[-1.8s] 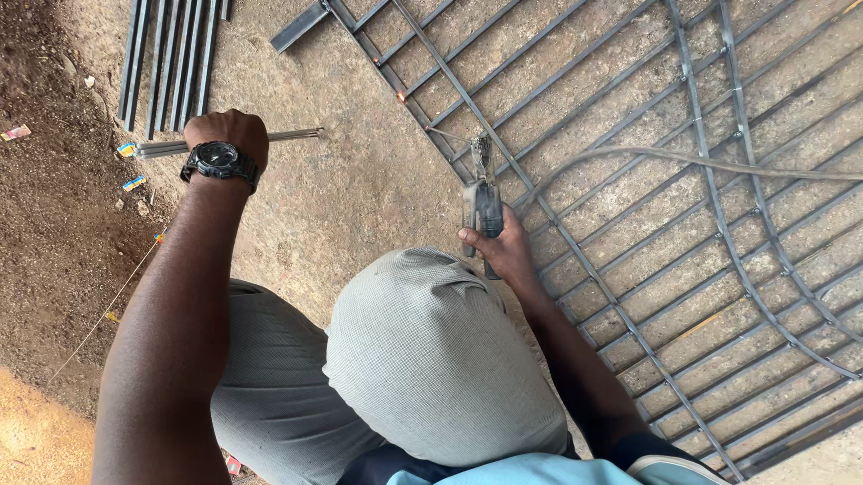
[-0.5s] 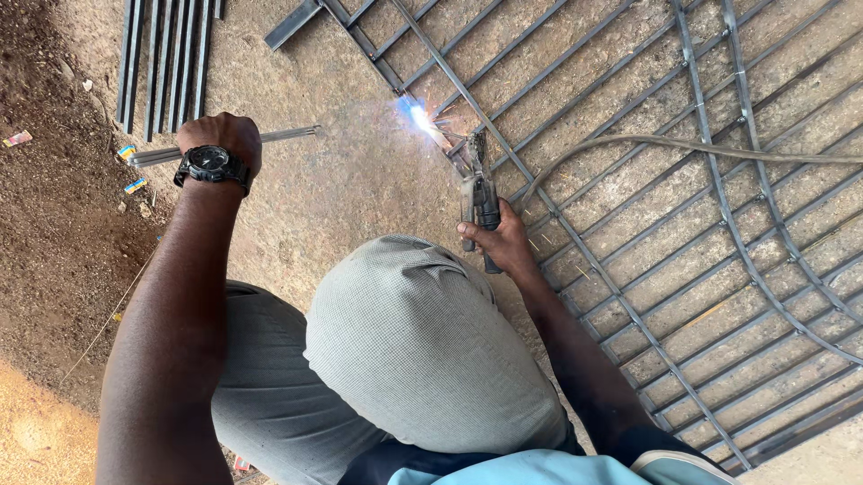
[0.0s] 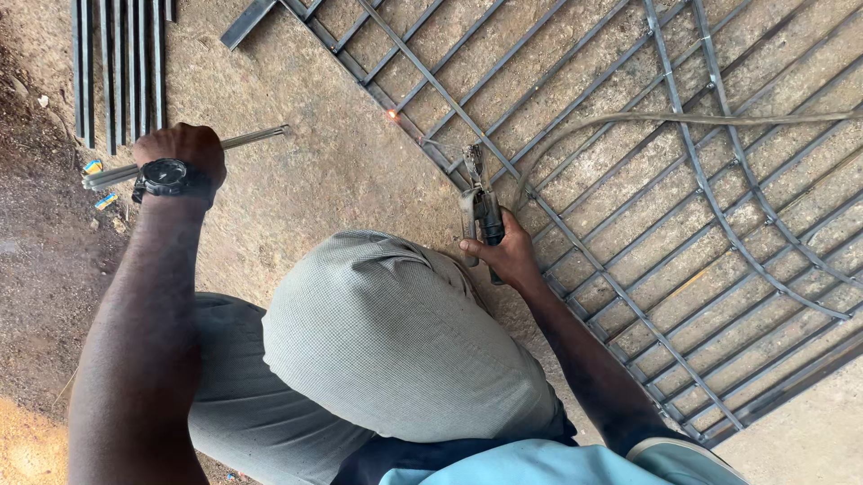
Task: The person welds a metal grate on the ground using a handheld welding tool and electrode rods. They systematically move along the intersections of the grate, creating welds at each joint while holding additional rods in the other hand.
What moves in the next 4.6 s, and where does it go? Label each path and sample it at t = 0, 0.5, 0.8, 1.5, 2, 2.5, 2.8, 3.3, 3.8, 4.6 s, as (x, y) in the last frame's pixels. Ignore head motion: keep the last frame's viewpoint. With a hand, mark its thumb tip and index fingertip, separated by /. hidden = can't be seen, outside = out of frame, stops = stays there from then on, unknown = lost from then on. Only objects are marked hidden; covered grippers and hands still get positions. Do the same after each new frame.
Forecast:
electrode holder with cable: (480, 205) (483, 209) (485, 207) (482, 209) (506, 241) (503, 238) (512, 234) (509, 234) (539, 261) (530, 263)
bundle of welding rods: (186, 156) (189, 161) (190, 162) (188, 162) (187, 164) (188, 165) (189, 164) (192, 164) (197, 166) (199, 168)
short welding electrode: (444, 144) (448, 147) (450, 153) (450, 156) (472, 182) (471, 181) (477, 182) (479, 188) (502, 203) (495, 209)
left hand: (206, 157)/(196, 168) (206, 160)/(200, 170) (207, 158)/(201, 164) (205, 163)/(200, 169) (202, 162)/(194, 177) (201, 164)/(197, 176) (204, 164)/(199, 175) (206, 165)/(198, 178) (219, 165)/(206, 171) (225, 172)/(205, 175)
right hand: (463, 242)/(482, 212) (469, 244)/(484, 222) (472, 241)/(487, 220) (471, 243)/(483, 220) (491, 278)/(511, 243) (488, 273)/(504, 249) (504, 263)/(512, 250) (501, 264)/(510, 246) (522, 296)/(542, 262) (516, 296)/(530, 273)

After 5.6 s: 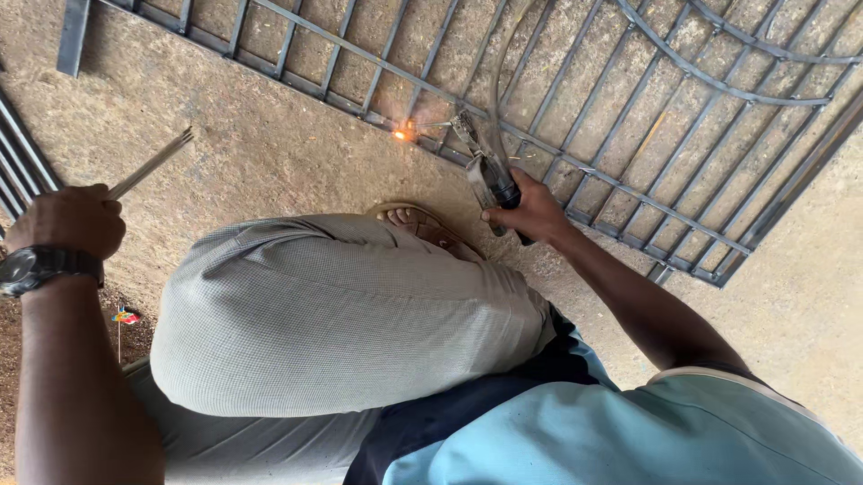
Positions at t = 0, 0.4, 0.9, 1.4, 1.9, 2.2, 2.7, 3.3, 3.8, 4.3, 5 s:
electrode holder with cable: (489, 174) (506, 186) (505, 187) (500, 185) (499, 181) (547, 195) (542, 206) (531, 198) (597, 204) (597, 220) (635, 235)
bundle of welding rods: (94, 206) (97, 203) (96, 210) (85, 221) (65, 197) (95, 161) (120, 147) (131, 137) (114, 139) (124, 130) (135, 111)
short welding electrode: (434, 127) (451, 144) (450, 149) (449, 147) (448, 147) (496, 150) (491, 166) (488, 159) (545, 145) (549, 179) (589, 191)
left hand: (110, 201)/(105, 204) (111, 205)/(103, 203) (113, 208)/(105, 207) (97, 220)/(88, 217) (75, 200)/(68, 203) (85, 173)/(101, 179) (114, 155)/(132, 175) (124, 144)/(140, 157) (109, 150)/(127, 162) (109, 147)/(125, 156) (109, 136)/(122, 150)
right hand: (486, 215)/(493, 180) (503, 230)/(517, 191) (503, 231)/(516, 186) (496, 236)/(513, 183) (501, 231)/(512, 179) (538, 245)/(555, 197) (532, 255)/(554, 208) (525, 246)/(546, 206) (581, 250)/(605, 202) (587, 269)/(609, 224) (620, 278)/(648, 240)

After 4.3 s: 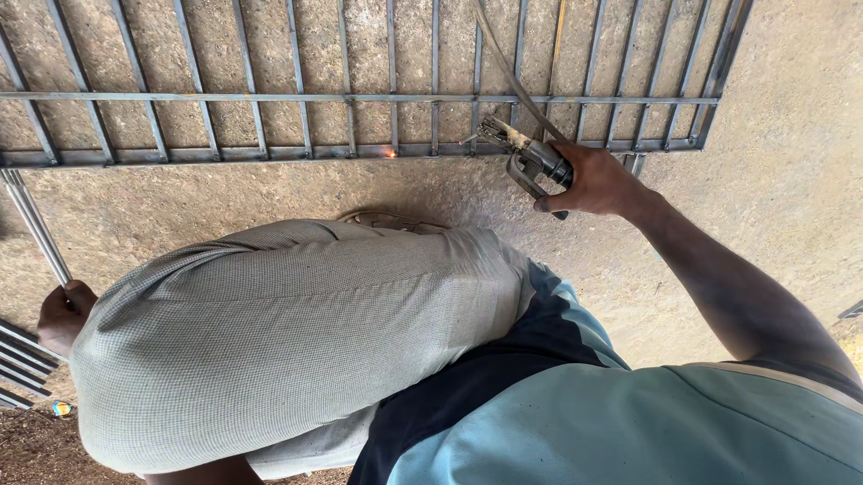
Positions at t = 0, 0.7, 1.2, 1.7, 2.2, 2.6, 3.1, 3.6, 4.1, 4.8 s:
electrode holder with cable: (534, 158) (578, 154) (583, 130) (441, 110) (371, 83) (379, 77) (372, 80) (366, 81) (368, 81) (253, 71)
bundle of welding rods: (62, 276) (60, 255) (46, 263) (70, 282) (92, 347) (91, 348) (88, 343) (88, 344) (88, 343) (46, 321)
short welding electrode: (471, 137) (517, 130) (526, 80) (363, 73) (289, 70) (303, 74) (301, 78) (293, 81) (292, 74) (167, 79)
left hand: (57, 298)/(78, 298) (49, 290)/(70, 295) (51, 279)/(74, 286) (73, 289)/(80, 297) (95, 319)/(95, 333) (102, 313)/(101, 338) (101, 305)/(101, 339) (102, 307)/(102, 340) (100, 306)/(101, 334) (66, 299)/(71, 318)
right hand: (543, 211)/(549, 154) (579, 205)/(595, 153) (575, 179)/(592, 145) (451, 158)/(456, 118) (390, 126)/(387, 80) (402, 120)/(396, 70) (397, 120)/(394, 80) (392, 123)/(385, 80) (391, 125)/(384, 67) (285, 110)/(287, 87)

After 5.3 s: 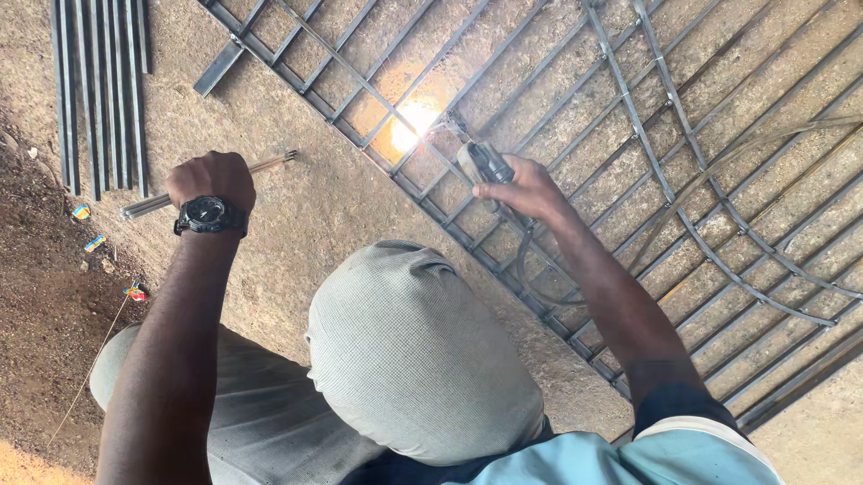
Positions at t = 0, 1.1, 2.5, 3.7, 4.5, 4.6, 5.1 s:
electrode holder with cable: (480, 162) (479, 155) (419, 92) (390, 55) (347, 26) stops
short welding electrode: (434, 128) (432, 126) (370, 63) (339, 21) outside stops
right hand: (479, 192)/(489, 184) (474, 195)/(489, 172) (416, 117)/(435, 89) (385, 87)/(409, 54) (350, 45)/(363, 27) stops

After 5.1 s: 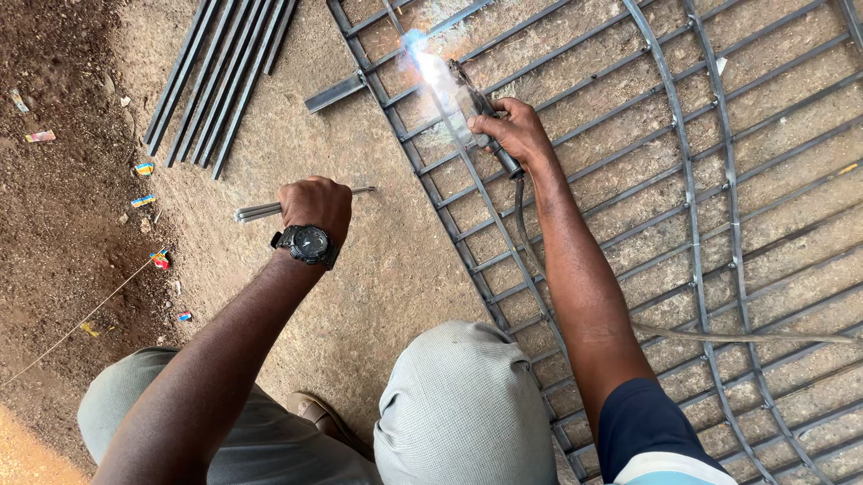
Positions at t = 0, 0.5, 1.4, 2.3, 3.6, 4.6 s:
electrode holder with cable: (476, 105) (471, 69) (429, 29) (428, 37) (423, 138) (413, 183)
bundle of welding rods: (305, 202) (305, 201) (304, 202) (303, 201) (275, 180) (234, 181)
short welding electrode: (444, 67) (435, 26) outside hidden hidden hidden
left hand: (321, 214)/(310, 214) (322, 211)/(311, 211) (320, 215)/(310, 215) (319, 215)/(308, 212) (294, 185)/(280, 192) (241, 194)/(241, 194)
right hand: (475, 125)/(483, 112) (458, 98)/(483, 77) (424, 43)/(438, 35) (421, 49)/(436, 39) (426, 172)/(467, 141) (405, 220)/(443, 192)

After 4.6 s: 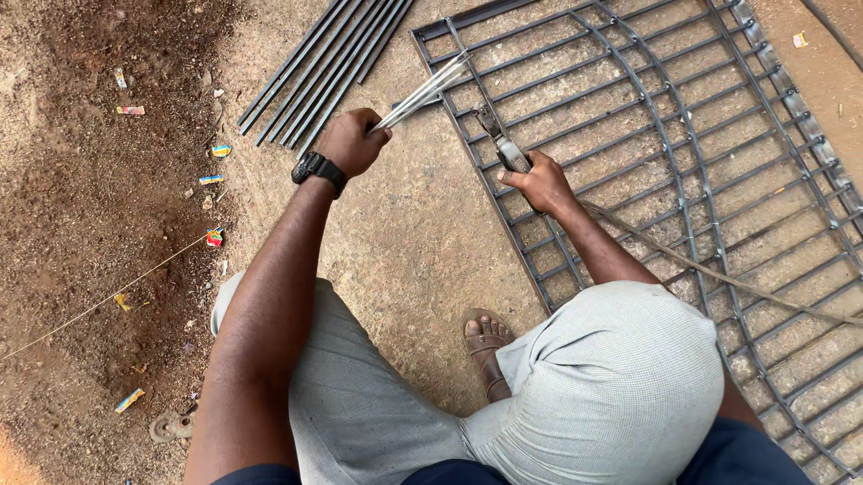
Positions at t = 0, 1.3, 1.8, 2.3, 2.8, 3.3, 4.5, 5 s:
electrode holder with cable: (508, 150) (540, 170) (478, 182) (460, 186) (459, 184) (457, 186) (469, 202) (483, 239)
bundle of welding rods: (384, 124) (307, 55) (356, 56) (314, 70) (324, 65) (329, 64) (316, 63) (322, 66)
long welding electrode: (411, 108) (429, 86) (480, 92) (458, 101) (456, 105) (454, 109) (463, 114) (480, 160)
left hand: (388, 134)/(382, 137) (304, 71)/(298, 74) (343, 104)/(338, 107) (325, 120)/(324, 127) (334, 116)/(332, 122) (339, 115)/(338, 118) (326, 116)/(325, 124) (329, 116)/(327, 124)
right hand: (502, 176)/(526, 162) (540, 167)/(530, 169) (467, 212)/(493, 197) (452, 219)/(487, 189) (467, 211)/(489, 189) (477, 207)/(484, 200) (463, 240)/(496, 211) (503, 271)/(507, 262)

